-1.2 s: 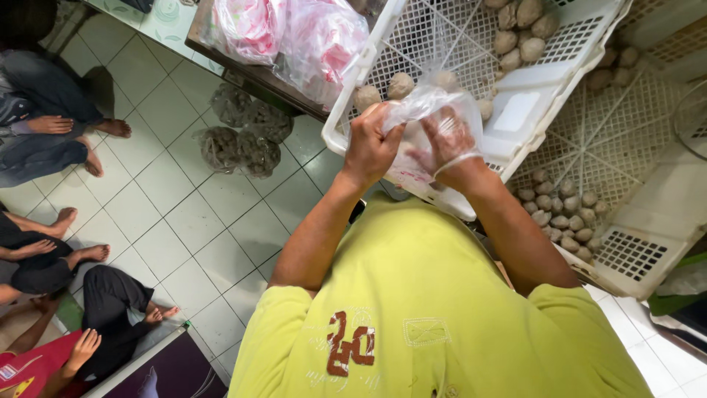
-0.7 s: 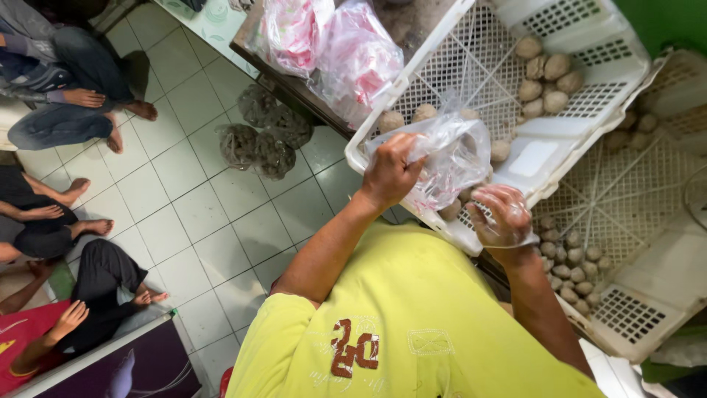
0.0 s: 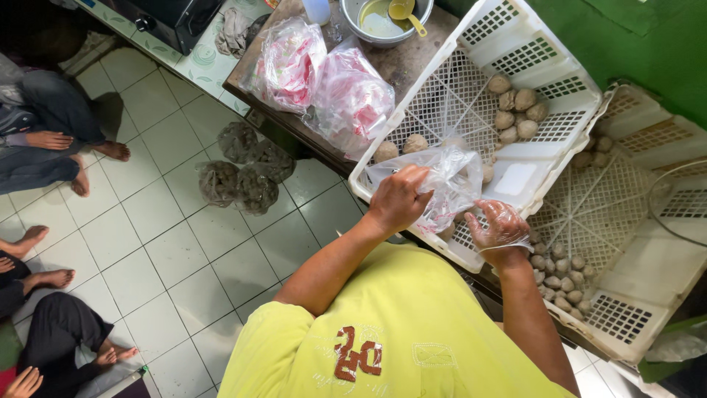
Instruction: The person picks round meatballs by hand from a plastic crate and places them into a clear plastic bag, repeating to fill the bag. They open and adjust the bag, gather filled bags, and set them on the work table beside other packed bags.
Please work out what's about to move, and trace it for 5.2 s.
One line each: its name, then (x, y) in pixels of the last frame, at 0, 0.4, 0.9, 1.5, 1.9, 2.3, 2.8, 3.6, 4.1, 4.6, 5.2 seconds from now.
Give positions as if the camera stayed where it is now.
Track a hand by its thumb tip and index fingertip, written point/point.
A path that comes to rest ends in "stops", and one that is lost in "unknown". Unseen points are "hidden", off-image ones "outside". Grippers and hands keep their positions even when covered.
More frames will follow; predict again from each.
clear plastic bag: (442, 186) (440, 184) (442, 183) (441, 180) (442, 179) (425, 175) (404, 178) (405, 178) (406, 187) (403, 185) (407, 179)
left hand: (432, 191)/(431, 171) (438, 196)/(437, 176) (441, 199)/(435, 185) (443, 203)/(436, 188) (441, 202)/(438, 187) (413, 199)/(409, 181) (398, 221)/(393, 210) (398, 202)/(402, 183) (395, 187)/(396, 181) (385, 182)/(383, 176) (393, 182)/(389, 175)
right hand: (467, 216)/(476, 203) (473, 213)/(482, 204) (479, 210)/(487, 202) (483, 210)/(489, 206) (485, 208)/(490, 206) (482, 204)/(495, 187) (448, 201)/(449, 180) (450, 206)/(455, 202) (415, 228)/(417, 212) (471, 184)/(474, 165) (442, 155)/(433, 144)

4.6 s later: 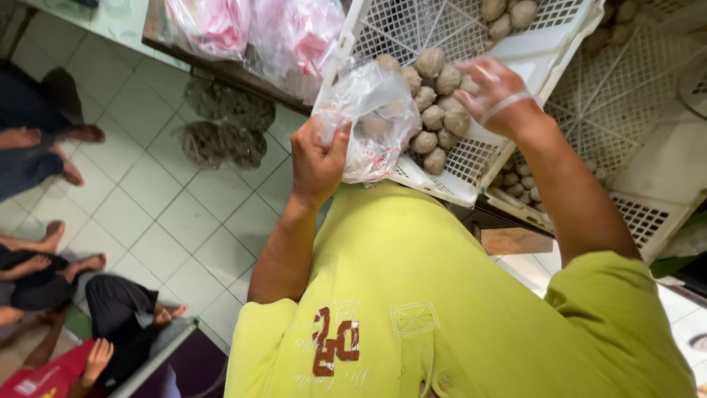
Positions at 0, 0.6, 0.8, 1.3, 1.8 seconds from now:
clear plastic bag: (369, 122) (372, 113) (374, 119) (335, 176) (297, 184)
left hand: (346, 124)/(343, 116) (356, 122)/(350, 114) (348, 157)/(343, 149) (299, 248)/(274, 235) (292, 264)/(272, 254)
right hand: (459, 95)/(460, 70) (421, 65)/(408, 52) (436, 81)/(410, 39) outside outside

